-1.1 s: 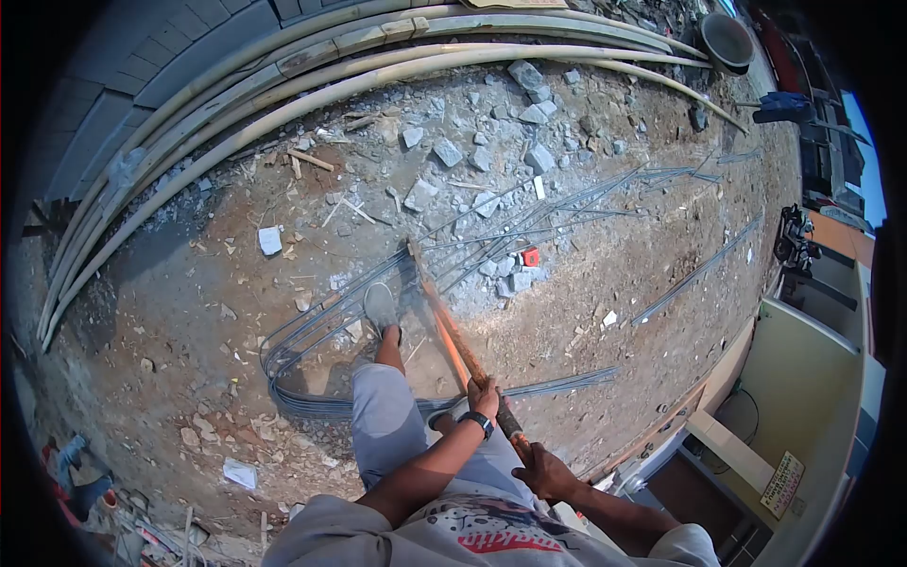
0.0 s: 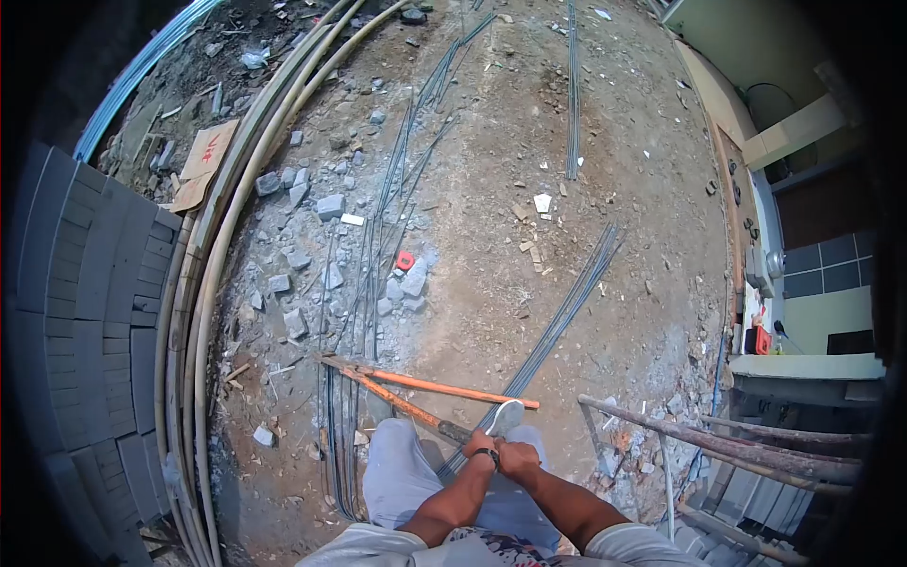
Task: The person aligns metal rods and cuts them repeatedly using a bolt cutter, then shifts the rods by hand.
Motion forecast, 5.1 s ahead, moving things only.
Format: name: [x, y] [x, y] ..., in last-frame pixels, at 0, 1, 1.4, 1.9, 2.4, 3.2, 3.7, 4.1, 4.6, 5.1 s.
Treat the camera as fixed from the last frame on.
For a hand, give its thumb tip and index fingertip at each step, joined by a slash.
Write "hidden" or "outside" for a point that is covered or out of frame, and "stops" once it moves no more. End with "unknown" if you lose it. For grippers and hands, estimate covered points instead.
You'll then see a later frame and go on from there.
orange-handled bolt cutter: [404, 394] [414, 391] [418, 392] [415, 386] [420, 392] [404, 366] stops
left hand: [480, 426]/[485, 434] [508, 385]/[505, 392] [502, 390]/[503, 397] [395, 399]/[383, 398] [326, 437]/[319, 437] [298, 472]/[295, 470] [280, 344]/[282, 343] [290, 307]/[289, 308] [339, 289]/[335, 292] [351, 256]/[349, 257]
right hand: [497, 454]/[502, 446] [523, 399]/[522, 395] [524, 405]/[523, 398] [507, 412]/[521, 403] [498, 425]/[505, 419] [379, 505]/[387, 502] [339, 351]/[346, 357] [322, 302]/[330, 308] [372, 284]/[382, 282] [360, 286]/[374, 281]

